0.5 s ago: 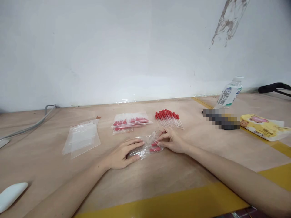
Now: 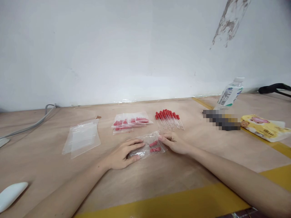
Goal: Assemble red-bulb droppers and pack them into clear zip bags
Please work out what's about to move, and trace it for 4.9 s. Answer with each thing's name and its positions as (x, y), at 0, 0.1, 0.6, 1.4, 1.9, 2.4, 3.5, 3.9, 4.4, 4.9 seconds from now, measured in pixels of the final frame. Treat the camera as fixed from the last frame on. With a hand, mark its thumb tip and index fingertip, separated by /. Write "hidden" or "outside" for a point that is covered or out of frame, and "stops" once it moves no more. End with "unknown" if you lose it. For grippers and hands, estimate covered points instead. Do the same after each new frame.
red-bulb dropper: hidden hidden (158, 120) (169, 128) (161, 139) (150, 144) stops
red-bulb dropper: hidden hidden hidden hidden hidden hidden hidden (161, 118) (172, 126) (169, 129)
right hand: (158, 140)/(158, 147) (156, 142)/(158, 146) (158, 122)/(158, 120) (168, 129)/(172, 115) (166, 139)/(165, 135) (158, 142)/(159, 143) (160, 115)/(162, 116) (158, 112)/(160, 117) (172, 121)/(174, 117) (168, 126)/(173, 125)

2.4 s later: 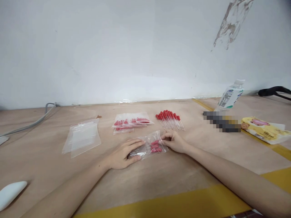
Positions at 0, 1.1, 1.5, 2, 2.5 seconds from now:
red-bulb dropper: hidden hidden (161, 119) (172, 127) (169, 130)
right hand: (158, 142)/(160, 144) (160, 115)/(163, 117) (159, 113)/(161, 117) (172, 122)/(175, 118) (169, 127)/(174, 125)

